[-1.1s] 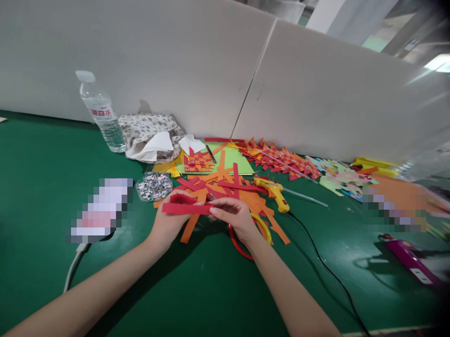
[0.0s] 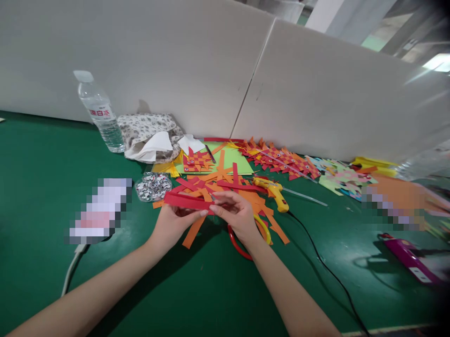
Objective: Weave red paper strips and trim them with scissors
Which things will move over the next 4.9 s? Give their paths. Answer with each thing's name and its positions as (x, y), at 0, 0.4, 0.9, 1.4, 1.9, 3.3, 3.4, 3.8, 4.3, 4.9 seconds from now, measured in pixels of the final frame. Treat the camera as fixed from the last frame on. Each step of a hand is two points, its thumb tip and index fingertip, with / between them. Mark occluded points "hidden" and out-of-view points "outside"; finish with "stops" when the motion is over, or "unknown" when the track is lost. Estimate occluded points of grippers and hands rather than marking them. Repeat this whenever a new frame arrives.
red paper strip: (189, 202) (188, 202) (188, 201) (189, 205) (188, 202) (147, 194) (146, 194) (146, 194) (173, 197) (190, 208)
orange paper strip: (194, 230) (194, 233) (198, 224) (201, 223) (200, 223) (182, 200) (181, 200) (182, 201) (194, 221) (197, 234)
orange paper strip: hidden hidden hidden hidden hidden (177, 213) (181, 222) (187, 230) (229, 195) (232, 195)
left hand: (207, 210)/(199, 201) (208, 213)/(204, 206) (206, 210)/(206, 207) (207, 211)/(205, 207) (206, 210)/(204, 206) (171, 181)/(165, 186) (171, 181)/(165, 186) (170, 182)/(165, 188) (193, 194)/(186, 197) (211, 217)/(202, 207)
right hand: (211, 208)/(214, 196) (209, 212)/(211, 198) (210, 210)/(210, 200) (214, 209)/(215, 199) (213, 206)/(213, 203) (187, 229)/(182, 216) (189, 227)/(186, 221) (197, 224)/(190, 225) (231, 191)/(234, 192) (232, 192)/(235, 188)

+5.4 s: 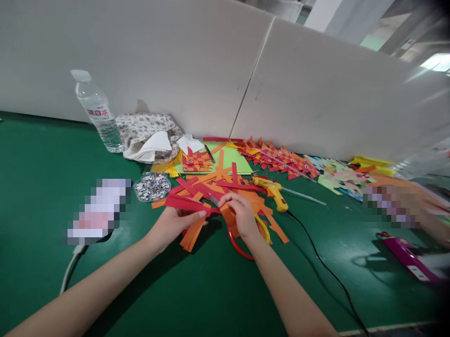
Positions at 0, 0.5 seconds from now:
orange paper strip: (230, 219) (213, 235)
right hand: (227, 203)/(223, 206) (209, 212)/(208, 201)

